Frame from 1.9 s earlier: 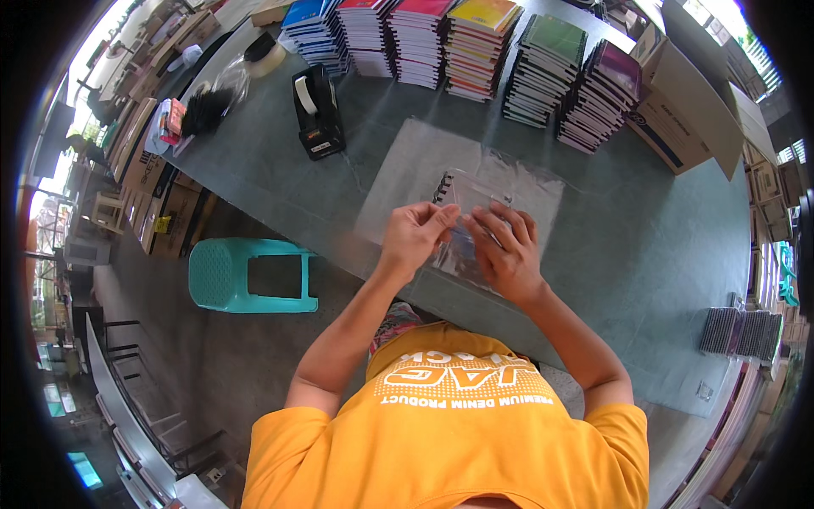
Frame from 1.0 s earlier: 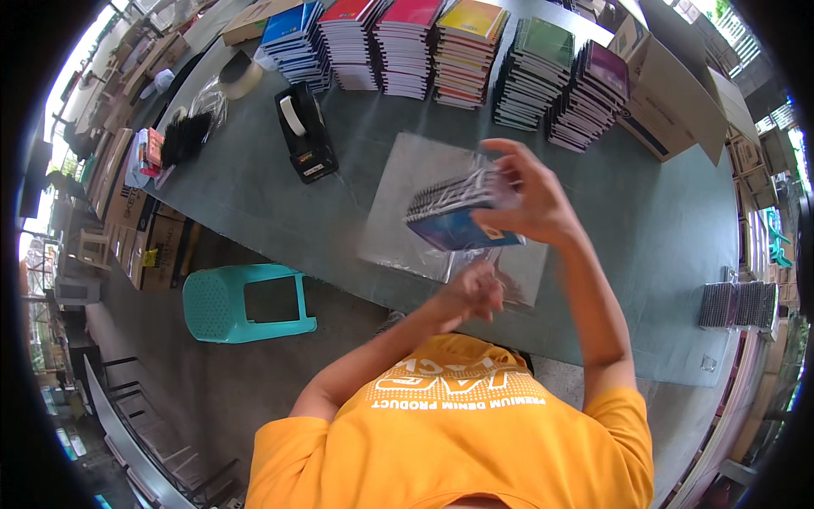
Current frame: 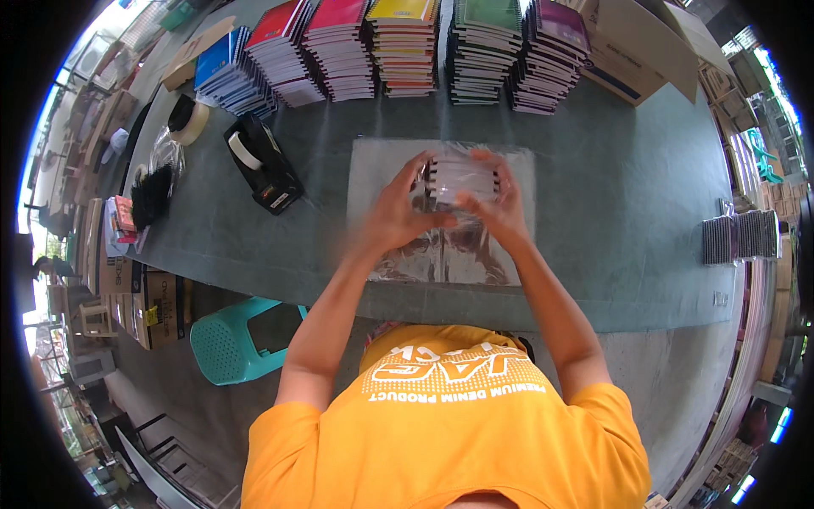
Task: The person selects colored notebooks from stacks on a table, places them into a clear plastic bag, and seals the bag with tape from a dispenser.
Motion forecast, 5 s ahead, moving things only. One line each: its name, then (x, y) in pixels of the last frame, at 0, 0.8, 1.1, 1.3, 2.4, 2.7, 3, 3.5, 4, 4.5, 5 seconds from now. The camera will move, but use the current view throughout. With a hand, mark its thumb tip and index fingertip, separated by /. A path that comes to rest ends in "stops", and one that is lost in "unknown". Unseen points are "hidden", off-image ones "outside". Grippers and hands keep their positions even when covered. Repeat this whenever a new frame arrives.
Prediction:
plastic-wrapped pack of spiral notebooks: (458, 185) (456, 203) (471, 205) (463, 198) (466, 208) (454, 210) (463, 211) (457, 206) (455, 207) (460, 208) (458, 213)
left hand: (450, 221)/(423, 150) (455, 234)/(419, 166) (460, 236)/(484, 188) (468, 260)/(493, 222) (467, 213)/(474, 178) (421, 168)/(444, 152) (456, 206)/(471, 201) (399, 188)/(419, 172) (457, 225)/(442, 170) (447, 205)/(449, 188) (443, 246)/(450, 229)
right hand: (453, 204)/(469, 162) (495, 182)/(474, 187) (496, 243)/(513, 209) (484, 242)/(497, 209) (471, 252)/(456, 223) (476, 253)/(459, 223) (475, 251)/(460, 220) (473, 247)/(465, 224) (462, 234)/(467, 219) (476, 207)/(471, 190) (477, 248)/(460, 225)

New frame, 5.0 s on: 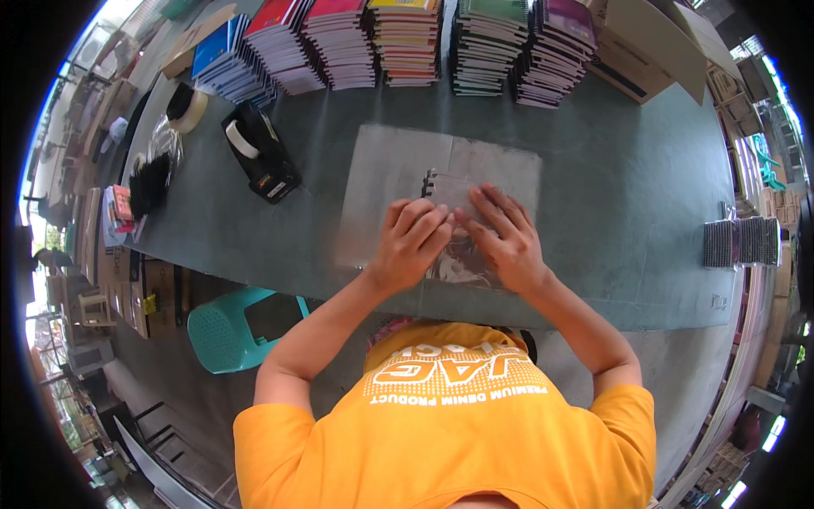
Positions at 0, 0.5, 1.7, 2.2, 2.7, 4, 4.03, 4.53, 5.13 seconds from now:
plastic-wrapped pack of spiral notebooks: (458, 204) (461, 201) (455, 204) (480, 196) (632, 257) hidden hidden hidden hidden
bundle of assorted spiral notebooks with blue cover: hidden hidden hidden hidden hidden (216, 41) (217, 42) (207, 17) (360, 122)
left hand: (442, 237)/(449, 220) (252, 151)/(261, 163) (431, 221)/(418, 231) (467, 224)/(457, 169) (566, 336)/(581, 327) (249, 55)/(235, 37) (250, 59)/(236, 41) (226, 30)/(220, 32) (262, 14)/(263, 4)
right hand: (476, 240)/(460, 216) (480, 221)/(461, 209) (453, 232)/(460, 198) (503, 173)/(492, 186) (616, 276)/(650, 247) (650, 195)/(658, 177) (627, 184)/(634, 165) (328, 120)/(323, 112) (366, 99)/(358, 112)

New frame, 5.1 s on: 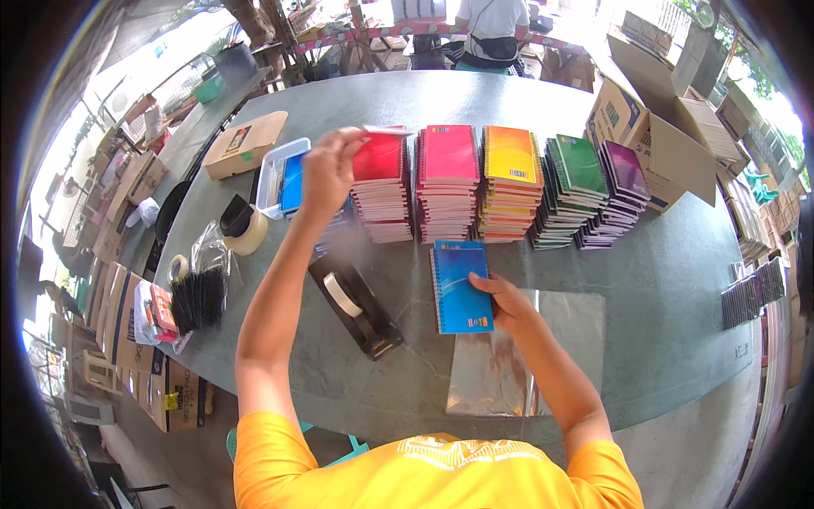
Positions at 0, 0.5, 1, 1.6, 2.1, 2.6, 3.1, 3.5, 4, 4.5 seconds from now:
bundle of assorted spiral notebooks with blue cover: (462, 286) (482, 312) (482, 317) (493, 311) (507, 307) (512, 320) (537, 337) (578, 339) (600, 339) (644, 333)
left hand: (366, 158)/(365, 144) (395, 170)/(382, 147) (380, 159)/(380, 152) (461, 207)/(463, 192) (452, 202)/(445, 184) (510, 183)/(513, 167) (529, 184)/(514, 169) (554, 277)/(580, 288) (586, 199)/(585, 182) (642, 329)/(645, 310)
right hand: (474, 268)/(454, 274) (497, 300)/(475, 295) (501, 288)/(478, 290) (518, 287)/(494, 292) (525, 300)/(506, 293) (539, 297)/(508, 300) (562, 323)/(535, 312) (598, 321)/(569, 305) (621, 322)/(596, 313) (646, 321)/(625, 311)

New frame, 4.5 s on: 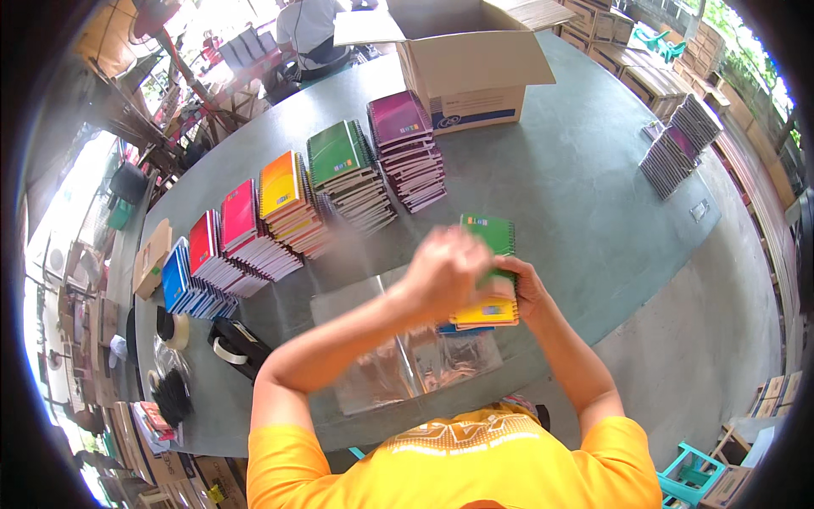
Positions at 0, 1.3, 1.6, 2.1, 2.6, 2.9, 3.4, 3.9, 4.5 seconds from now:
bundle of assorted spiral notebooks with blue cover: (490, 274) (380, 342) (393, 352) (405, 337) (397, 330) stops
left hand: (485, 270)/(476, 250) (403, 366)/(354, 324) (414, 370)/(373, 334) (415, 368)/(388, 335) (410, 364)/(394, 346) (389, 344)/(394, 346) (469, 373)/(459, 370) (465, 370)/(460, 366) (385, 313)/(359, 295)
right hand: (502, 254)/(474, 254) (395, 373)/(402, 304) (397, 382)/(402, 315) (407, 368)/(413, 325) (401, 338)/(442, 339) (413, 335)/(419, 325) (438, 306)/(454, 312) (466, 329)/(469, 340) (411, 365)/(404, 343)

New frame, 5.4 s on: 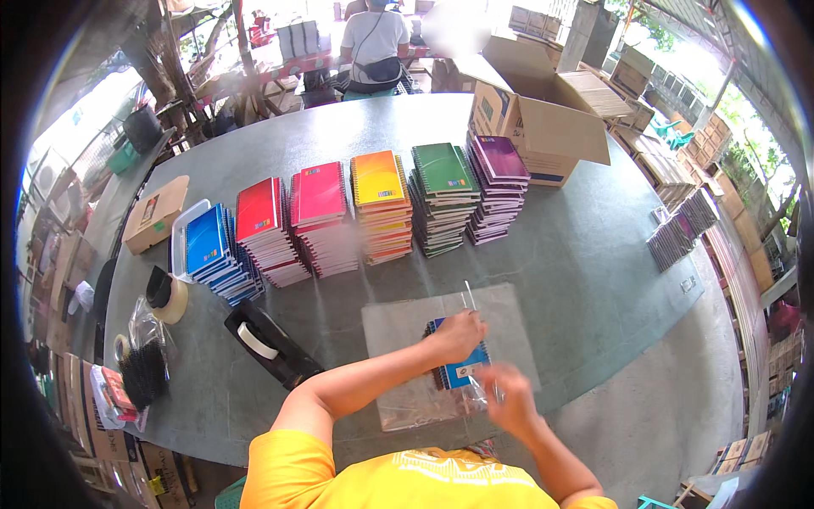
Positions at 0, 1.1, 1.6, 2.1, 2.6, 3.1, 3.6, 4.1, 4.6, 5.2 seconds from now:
clear plastic wrapping sheet: (452, 354) (423, 344) (437, 352) (452, 350) (448, 348) (457, 345) (455, 346) (451, 353) (448, 352) (456, 345)
left hand: (469, 342)/(473, 334) (387, 323)/(382, 311) (407, 357)/(399, 351) (464, 362)/(453, 367) (466, 366)/(450, 369) (449, 362)/(433, 365) (278, 366)/(281, 373) (426, 351)/(415, 351) (447, 352)/(415, 334) (474, 370)/(439, 323)
right hand: (475, 398)/(472, 375) (449, 375)/(448, 339) (451, 376)/(448, 336) (454, 380)/(449, 323) (443, 324)/(430, 282) (480, 358)/(460, 345) (463, 350)/(463, 340) (460, 361)/(453, 308) (469, 354)/(473, 326) (466, 357)/(466, 320)

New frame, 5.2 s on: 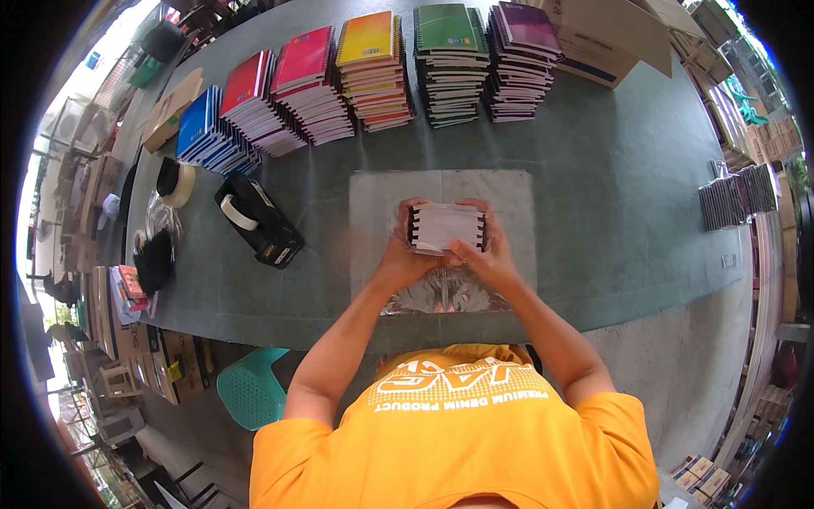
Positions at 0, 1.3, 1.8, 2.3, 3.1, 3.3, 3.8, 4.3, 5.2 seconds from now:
left hand: (458, 265)/(428, 202) (409, 261)/(420, 237) (440, 232)/(434, 192) (431, 265)/(438, 248) (276, 260)/(283, 267) (308, 262)/(309, 276) (438, 253)/(427, 270) (489, 308)/(485, 302) (408, 214)/(429, 213)
right hand: (448, 247)/(460, 204) (457, 265)/(457, 248) (458, 234)/(462, 206) (470, 267)/(449, 246) (470, 256)/(452, 246) (466, 256)/(449, 246) (462, 263)/(457, 241) (430, 242)/(408, 186) (450, 193)/(437, 213)

